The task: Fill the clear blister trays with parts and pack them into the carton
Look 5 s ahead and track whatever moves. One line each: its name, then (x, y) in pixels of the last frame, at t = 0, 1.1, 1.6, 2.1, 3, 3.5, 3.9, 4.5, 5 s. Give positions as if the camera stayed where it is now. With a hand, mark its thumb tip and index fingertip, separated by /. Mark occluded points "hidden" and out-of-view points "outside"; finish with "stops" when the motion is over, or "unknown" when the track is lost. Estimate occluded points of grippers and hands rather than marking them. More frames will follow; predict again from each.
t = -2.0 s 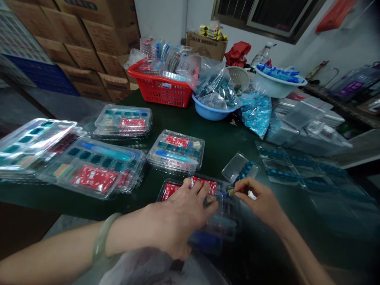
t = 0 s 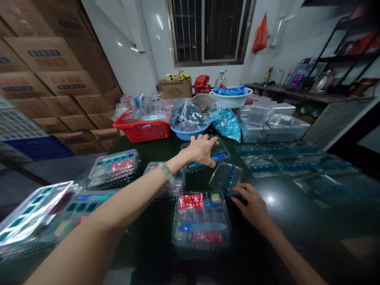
clear lid with teal squares: (226, 177) hidden hidden (240, 188) (242, 185) (243, 183) (238, 182) stops
small pastel eraser: (218, 165) (215, 156) (215, 156) (215, 156) (215, 156) (215, 156) (215, 156) hidden hidden
small pastel eraser: hidden hidden hidden hidden hidden hidden (202, 134) (218, 159) (215, 155)
small pastel eraser: hidden hidden hidden hidden hidden hidden hidden (213, 156) (195, 149)
small pastel eraser: hidden hidden hidden hidden hidden hidden hidden (214, 166) (197, 161)
left hand: (213, 167)/(218, 139) (170, 130)/(167, 130) unknown
right hand: (236, 196)/(233, 190) (227, 181)/(225, 170) unknown

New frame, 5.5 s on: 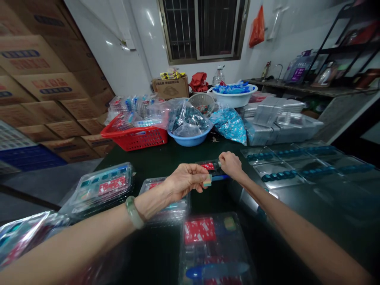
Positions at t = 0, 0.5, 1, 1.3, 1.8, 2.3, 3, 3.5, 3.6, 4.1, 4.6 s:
clear lid with teal squares: (256, 199) (256, 199) (256, 199) (256, 199) (256, 199) (265, 216) (297, 231) (280, 269) (273, 278) (215, 275) outside
small pastel eraser: (207, 180) (230, 199) (233, 231) (233, 229) hidden hidden (242, 249) (242, 249) (242, 249) (242, 249) hidden
small pastel eraser: (206, 184) (222, 189) (213, 188) hidden hidden hidden hidden hidden hidden hidden hidden
left hand: (211, 176)/(209, 174) (228, 180)/(224, 179) (212, 188)/(214, 191) (223, 204)/(226, 203) (236, 231)/(232, 234) (236, 241)/(236, 245) (239, 226)/(252, 213) (235, 245)/(263, 241) (225, 240)/(247, 227) (250, 279)/(182, 177) outside/(246, 216)
right hand: (221, 161)/(218, 161) (227, 192)/(231, 198) (241, 220)/(242, 228) (238, 220)/(240, 228) (243, 227)/(245, 230) (286, 251)/(277, 245) outside/(309, 281) outside outside unknown

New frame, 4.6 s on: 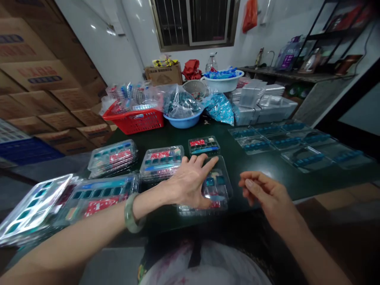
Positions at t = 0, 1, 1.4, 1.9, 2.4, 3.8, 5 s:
clear blister tray with red card and blue pen: (203, 192) (204, 192) (172, 141) (164, 160) (164, 159) (198, 153) (165, 158)
clear lid with teal squares: (208, 180) (206, 187) (171, 139) (164, 157) (164, 156) (198, 151) (165, 157)
small pastel eraser: hidden hidden hidden hidden hidden (208, 139) (176, 146)
small pastel eraser: hidden hidden (204, 171) (204, 171) (204, 171) hidden (189, 196)
left hand: (212, 202)/(218, 156) (216, 210)/(219, 167) (173, 159)/(182, 128) (171, 177)/(182, 146) (169, 174)/(180, 144) (195, 173)/(209, 138) (170, 171)/(176, 144)
right hand: (246, 181)/(242, 177) (231, 201)/(228, 199) (231, 201)/(228, 200) (231, 184)/(228, 182) (209, 165)/(206, 165) (204, 139)/(189, 142) (191, 190)/(195, 193)

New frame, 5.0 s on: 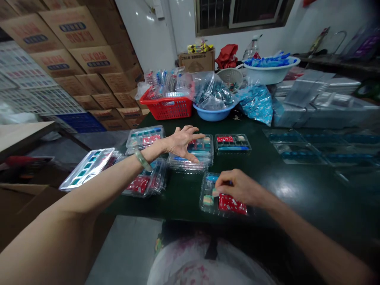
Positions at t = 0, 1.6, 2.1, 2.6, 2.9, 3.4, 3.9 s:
clear blister tray with red card and blue pen: (233, 143) (234, 146) (241, 155) (248, 165) (248, 162) (256, 159) (257, 162)
small pastel eraser: (241, 138) (245, 140) (252, 148) (259, 157) (262, 156) (271, 156) (269, 158)
small pastel eraser: (216, 192) hidden hidden hidden hidden (207, 197) (207, 197)
left hand: (198, 163)/(206, 136) (231, 123)/(234, 121) (178, 76)/(174, 71) (178, 86)/(172, 84) (206, 68)/(206, 57) (256, 137)/(263, 131) (257, 141)/(264, 136)
right hand: (218, 187)/(221, 191) (251, 158)/(244, 156) unknown

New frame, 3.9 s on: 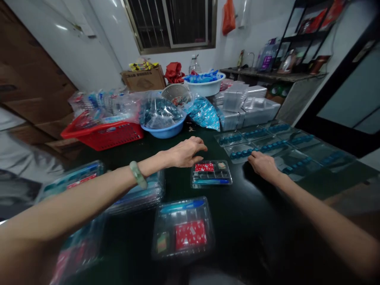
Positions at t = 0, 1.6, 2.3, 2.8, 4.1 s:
clear lid with teal squares: (242, 154) (93, 251) (131, 234) (187, 221) (188, 225)
right hand: (253, 161)/(252, 163) outside (205, 237)/(197, 226) (224, 237)/(219, 220) (199, 203)/(198, 195)

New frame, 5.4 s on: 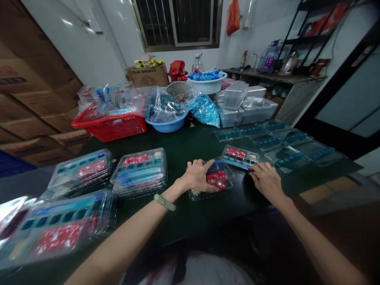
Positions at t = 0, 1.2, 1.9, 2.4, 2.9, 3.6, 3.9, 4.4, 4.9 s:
clear blister tray with red card and blue pen: (211, 179) (197, 151) stops
clear lid with teal squares: (211, 177) (197, 150) stops
clear lid with teal squares: (229, 135) (229, 135) (226, 135) (229, 135) (201, 157) (207, 157) (211, 175) (207, 173) (206, 174)
left hand: (219, 193)/(215, 160) (209, 156)/(204, 138) (209, 143)/(213, 136) (209, 154)/(211, 146) (190, 167)/(177, 151) (227, 170)/(213, 140) (233, 190)/(223, 161) (224, 184)/(222, 158) (225, 185)/(220, 158)
right hand: (252, 172)/(250, 170) (249, 173)/(248, 173) (232, 141)/(234, 139) (233, 138)/(233, 138) (216, 176)/(215, 182) (239, 198)/(236, 194) (242, 198)/(239, 194) (240, 194)/(237, 192) (239, 194)/(236, 192)

